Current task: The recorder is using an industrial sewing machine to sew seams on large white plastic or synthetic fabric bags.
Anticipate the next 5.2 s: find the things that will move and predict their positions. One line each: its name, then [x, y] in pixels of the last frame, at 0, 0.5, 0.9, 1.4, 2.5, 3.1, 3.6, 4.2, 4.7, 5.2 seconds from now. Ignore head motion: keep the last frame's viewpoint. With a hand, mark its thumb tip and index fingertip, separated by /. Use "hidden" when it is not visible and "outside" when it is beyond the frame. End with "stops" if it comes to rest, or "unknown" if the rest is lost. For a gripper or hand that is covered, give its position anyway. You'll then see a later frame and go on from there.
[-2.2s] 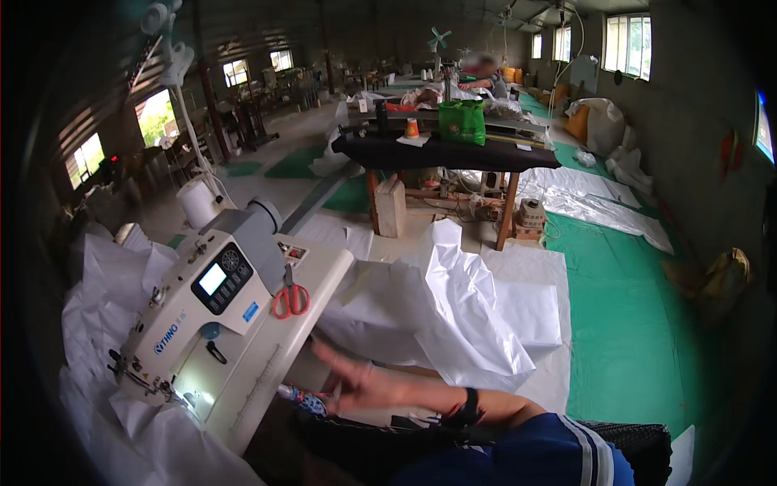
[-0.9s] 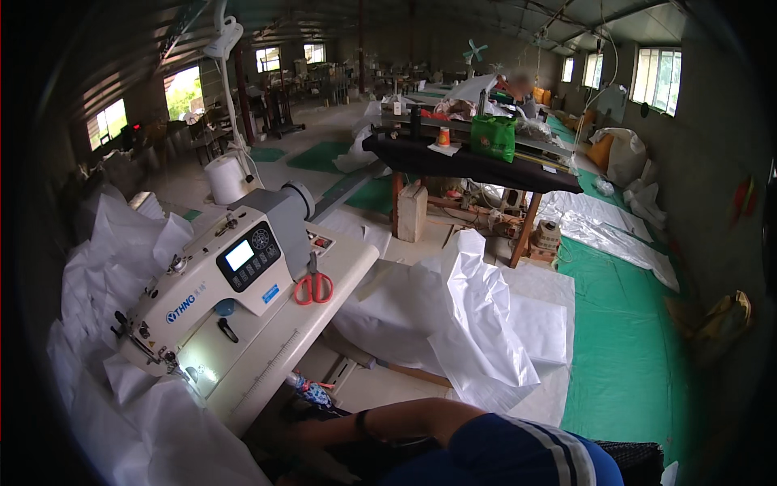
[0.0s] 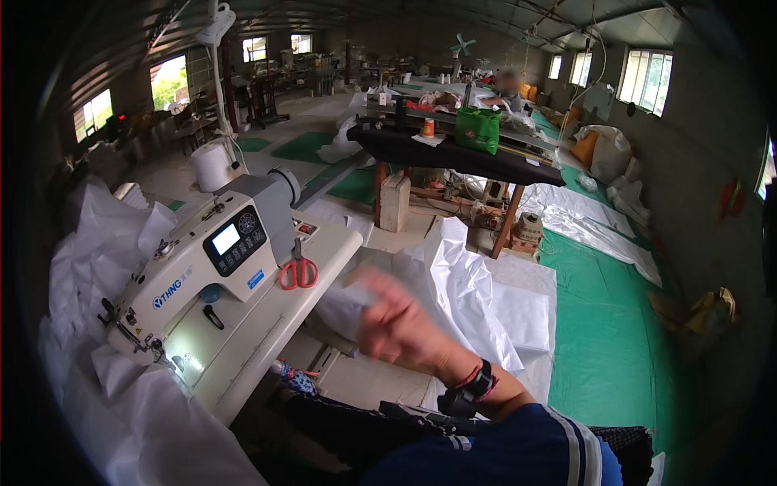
large white woven plastic bag: [103, 371] [103, 371] hidden [94, 374] [112, 400] hidden [134, 475] outside outside outside
right hand: [403, 329]/[357, 276] [263, 442]/[258, 438] outside outside/[154, 478] [287, 466]/[276, 452] outside outside outside outside outside

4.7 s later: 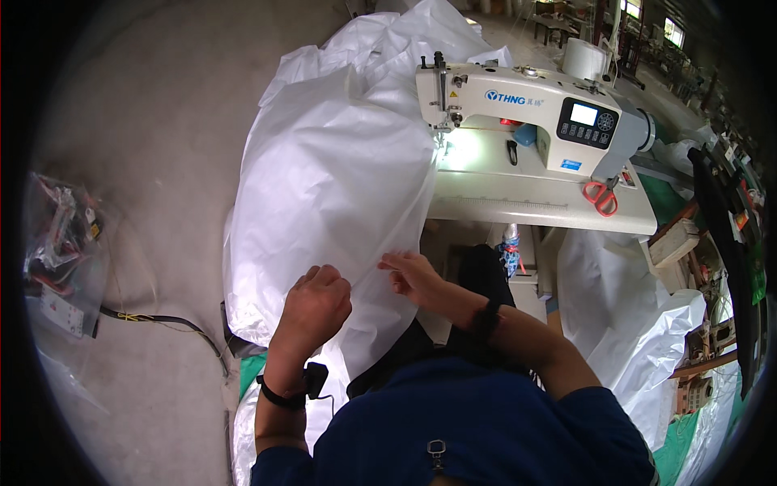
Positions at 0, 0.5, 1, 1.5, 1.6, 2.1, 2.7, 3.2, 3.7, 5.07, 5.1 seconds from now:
large white woven plastic bag: [334, 182] [339, 181] [331, 177] [332, 179] [332, 179] [336, 167] [345, 158] [345, 153] [351, 147] [366, 107] [355, 108]
left hand: [340, 293]/[340, 294] [364, 311]/[360, 308] [380, 311]/[370, 314] [374, 306]/[373, 304] [371, 304]/[367, 305] [380, 323]/[371, 316] [416, 340]/[410, 335] [412, 304]/[404, 306] [430, 263]/[425, 263] [332, 165]/[330, 153] [329, 162]/[327, 152]
right hand: [383, 260]/[378, 263] [360, 374]/[343, 367] [389, 338]/[399, 332] [360, 344]/[351, 328] [350, 379]/[342, 369] [366, 403]/[363, 398] [435, 185]/[435, 180] [440, 216]/[447, 193] [439, 215]/[448, 192] [419, 214]/[422, 206] [416, 231]/[419, 218]

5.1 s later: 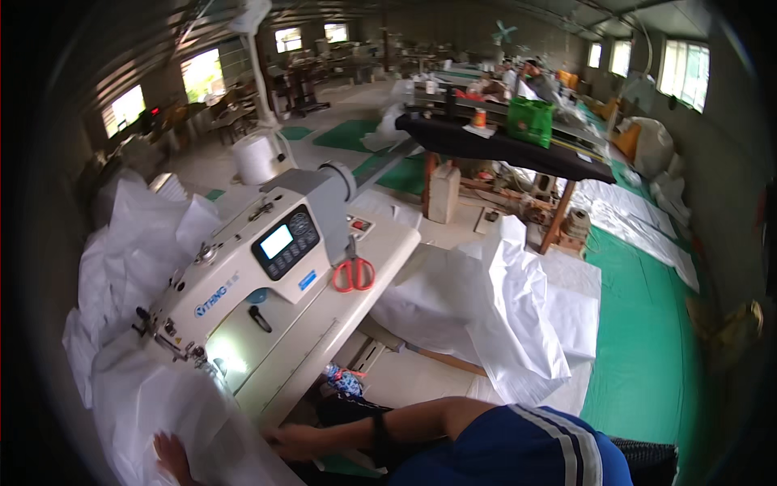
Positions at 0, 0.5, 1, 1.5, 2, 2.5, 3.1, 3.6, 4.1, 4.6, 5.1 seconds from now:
large white woven plastic bag: [140, 377] [124, 364] [125, 358] [127, 357] [125, 356] [124, 353] [122, 353] [121, 343] [121, 345] hidden hidden
right hand: [276, 447]/[265, 435] [364, 440]/[336, 412] [361, 438]/[336, 411] [360, 436]/[335, 409] [359, 436]/[336, 410] [357, 422]/[341, 403] [298, 313]/[309, 320] [294, 312]/[301, 315] [297, 315]/[301, 316] stops

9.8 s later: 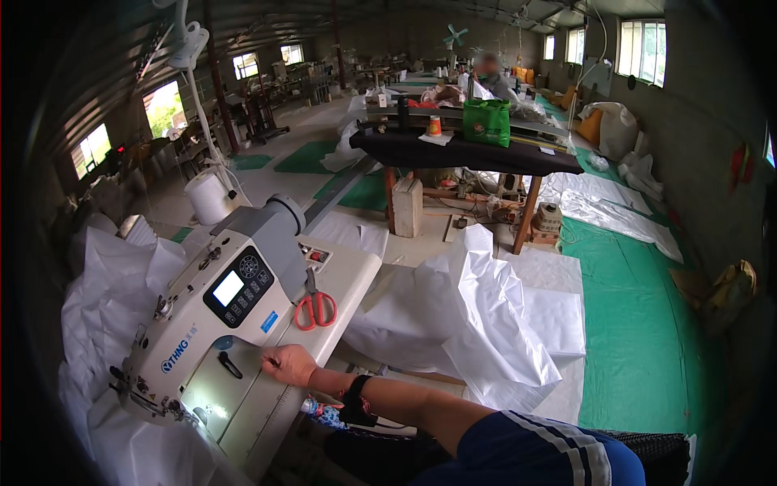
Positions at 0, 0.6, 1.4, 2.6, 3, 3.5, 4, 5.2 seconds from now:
large white woven plastic bag: [109, 407] [111, 408] [110, 409] [151, 473] [151, 472] outside outside outside
left hand: outside outside outside outside outside/[169, 474] outside outside outside
right hand: [267, 363]/[270, 361] [267, 362]/[270, 360] [266, 364]/[268, 361] outside outside outside outside outside

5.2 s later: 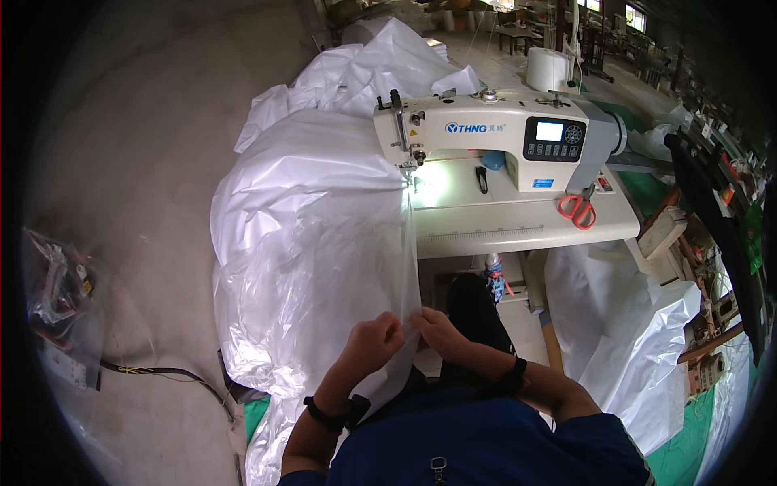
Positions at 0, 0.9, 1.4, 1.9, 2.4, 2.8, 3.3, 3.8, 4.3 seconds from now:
large white woven plastic bag: [316, 219] [318, 203] [323, 199] [321, 204] [317, 210] [314, 212] [317, 209] stops
left hand: [399, 329]/[393, 329] [361, 215]/[354, 204] [396, 205]/[392, 215] [410, 218]/[410, 228] [418, 222]/[418, 232] [373, 237]/[368, 228] [327, 238]/[321, 221] [329, 210]/[324, 199] [327, 211]/[323, 202]
right hand: [412, 315]/[405, 320] [419, 290]/[410, 297] [415, 295]/[408, 304] [408, 301]/[410, 313] [414, 206]/[423, 203] [421, 239]/[424, 229] [419, 228]/[421, 212] [414, 209]/[417, 205] [414, 221]/[419, 206]

